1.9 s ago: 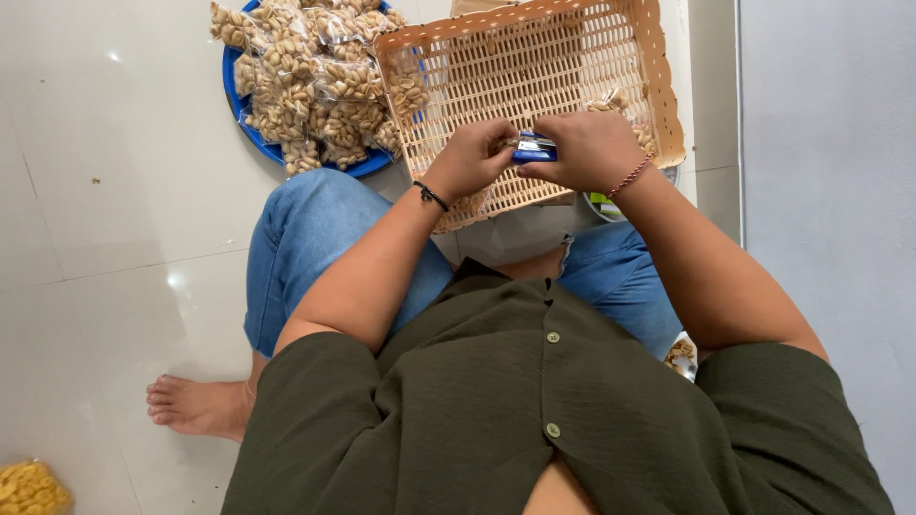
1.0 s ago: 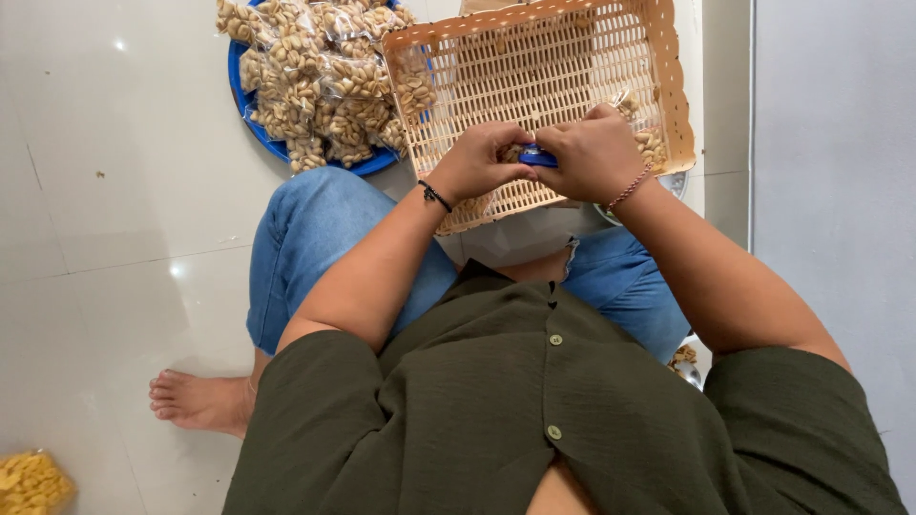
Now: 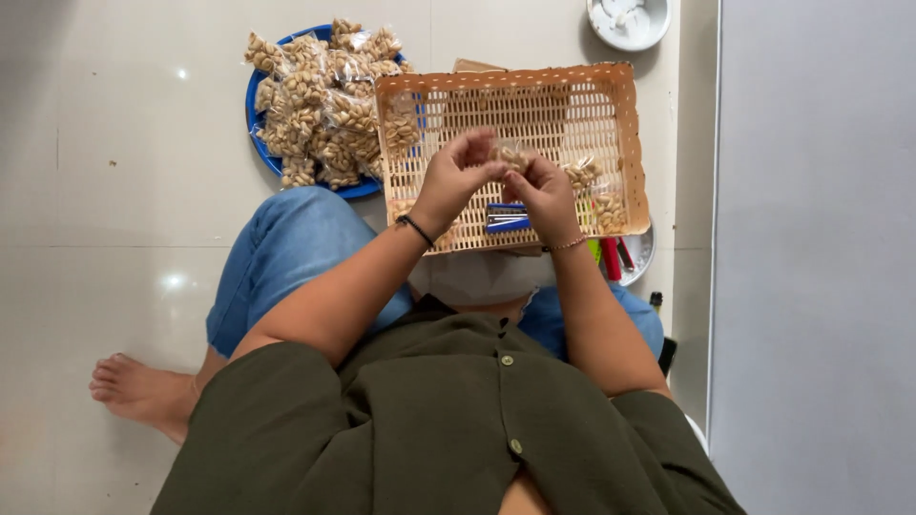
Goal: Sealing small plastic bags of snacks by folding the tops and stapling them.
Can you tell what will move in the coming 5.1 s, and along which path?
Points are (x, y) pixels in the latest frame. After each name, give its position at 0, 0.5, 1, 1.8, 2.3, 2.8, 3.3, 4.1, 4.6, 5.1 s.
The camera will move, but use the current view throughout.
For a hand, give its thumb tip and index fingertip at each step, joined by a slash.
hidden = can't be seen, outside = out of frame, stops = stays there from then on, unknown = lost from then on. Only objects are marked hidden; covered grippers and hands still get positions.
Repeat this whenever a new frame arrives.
small clear snack bag: (508, 156) (503, 165) (497, 166) (489, 156) (502, 177) (508, 168) (499, 172) (498, 176) (501, 174) (506, 174)
left hand: (509, 168)/(496, 134) (511, 175)/(502, 161) (500, 171)/(492, 168) (488, 164)/(486, 139) (502, 178)/(497, 171) (511, 194)/(498, 154) (497, 179)/(496, 174) (491, 175)/(497, 191) (503, 178)/(508, 188) (514, 190)/(498, 160)
right hand: (506, 174)/(509, 171) (504, 178)/(512, 163) (504, 180)/(506, 178) (488, 188)/(510, 167) (486, 192)/(492, 190) (500, 182)/(513, 186) (495, 177)/(504, 193) (500, 190)/(498, 204) (509, 180)/(497, 196) (492, 186)/(518, 192)

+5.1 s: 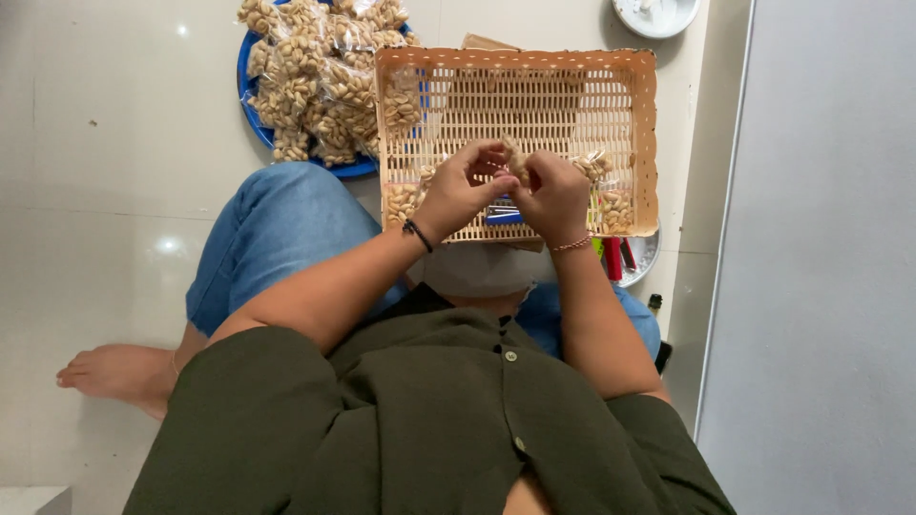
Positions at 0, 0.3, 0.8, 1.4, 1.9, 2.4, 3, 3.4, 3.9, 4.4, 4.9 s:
small clear snack bag: (514, 162) (495, 147) (501, 155) (512, 164) (485, 151) (500, 169) (517, 160) (508, 163) (506, 161) (489, 153) (511, 163)
left hand: (522, 181)/(507, 146) (491, 153)/(505, 133) (491, 155)/(512, 137) (499, 158)/(500, 155) (499, 158)/(497, 133) (511, 186)/(510, 162) (518, 180)/(510, 135) (497, 156)/(512, 144) stops
right hand: (498, 174)/(525, 182) (495, 178)/(521, 176) (505, 180)/(518, 163) (495, 174)/(503, 175) (496, 173)/(517, 145) (506, 167)/(518, 186) (508, 161)/(524, 154) (505, 173)/(514, 164) (495, 174)/(508, 178) (485, 185)/(504, 159) (498, 177)/(523, 184)

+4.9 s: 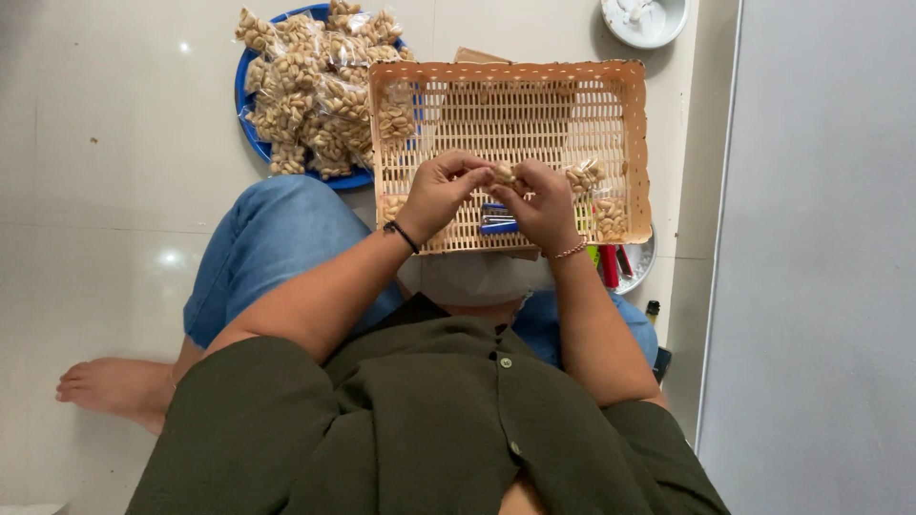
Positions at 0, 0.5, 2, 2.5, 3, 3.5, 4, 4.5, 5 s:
small clear snack bag: (502, 173) (504, 176) (495, 173) (501, 173) (490, 172) (496, 168) (485, 152) outside (336, 11)
left hand: (492, 169)/(494, 159) (490, 166)/(487, 160) (484, 182)/(500, 143) (490, 172)/(490, 163) (487, 179)/(489, 146) (492, 183)/(494, 132) (478, 155)/(478, 148) outside (343, 11)/(323, 22)
right hand: (490, 186)/(515, 193) (489, 182)/(500, 168) (513, 180)/(524, 132) (504, 178)/(499, 174) (497, 179)/(497, 155) (506, 178)/(508, 178) (503, 179)/(506, 153) (501, 179)/(497, 166) (495, 177)/(488, 168)

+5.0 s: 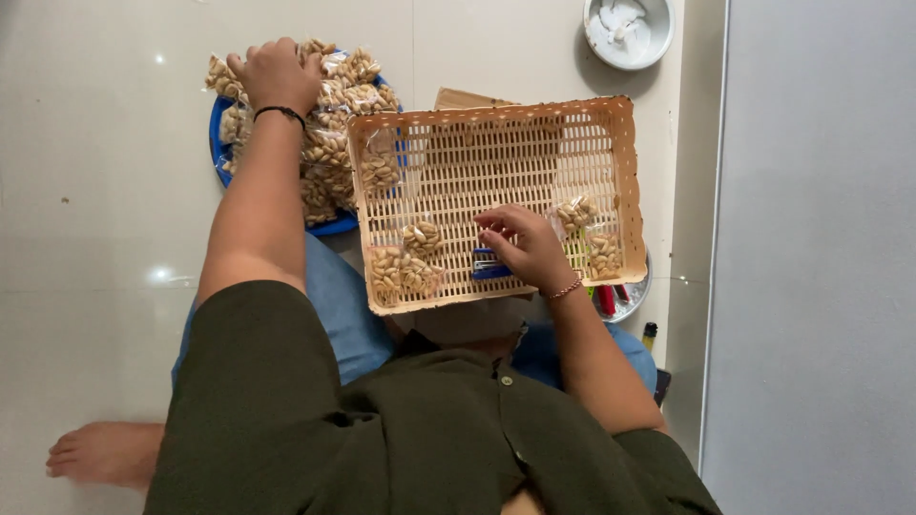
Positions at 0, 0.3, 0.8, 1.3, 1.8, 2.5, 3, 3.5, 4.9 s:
small clear snack bag: (421, 237) (421, 237) (423, 230) (438, 236) (444, 254) (443, 262) (443, 262) (494, 239) (476, 251)
left hand: (317, 54)/(296, 66) (346, 87)/(337, 84) (423, 237)/(400, 220) (444, 226)/(446, 211) (452, 249)/(457, 225) (375, 144)/(385, 150) (479, 228)/(456, 205) (516, 261)/(512, 221) (491, 263)/(493, 237)
right hand: (483, 233)/(476, 223) (495, 228)/(493, 219) (499, 243)/(496, 233) (489, 250)/(485, 239) (480, 259)/(476, 237) (485, 257)/(483, 242) (477, 257)/(482, 214) (486, 252)/(493, 236) (492, 252)/(501, 243)

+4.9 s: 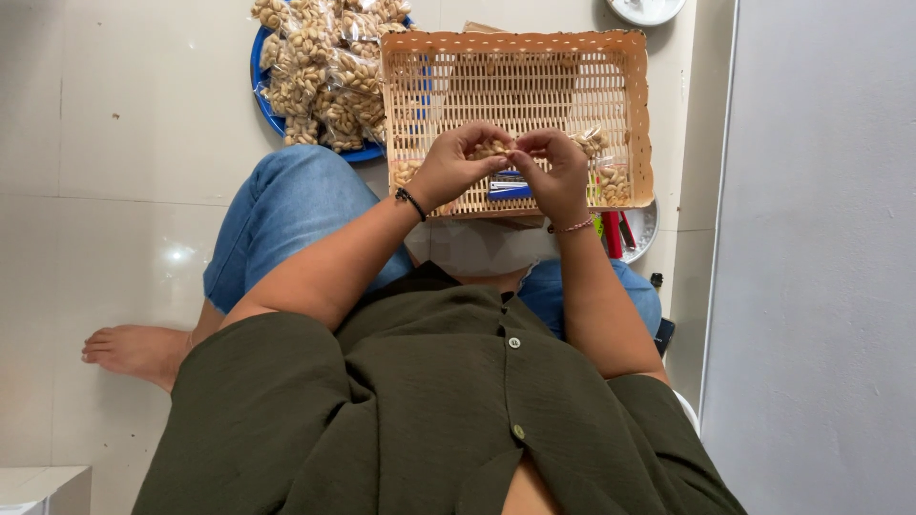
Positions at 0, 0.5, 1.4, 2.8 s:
blue stapler: (510, 186) (510, 186) (517, 162) (517, 160)
small clear snack bag: (495, 149) (494, 162) (459, 160) (482, 161)
left hand: (509, 162)/(512, 136) (507, 151)/(506, 146) (482, 115)/(481, 113) (498, 149)/(497, 149)
right hand: (510, 150)/(519, 142) (512, 148)/(520, 153) (509, 185)/(521, 145) (512, 184)/(526, 156)

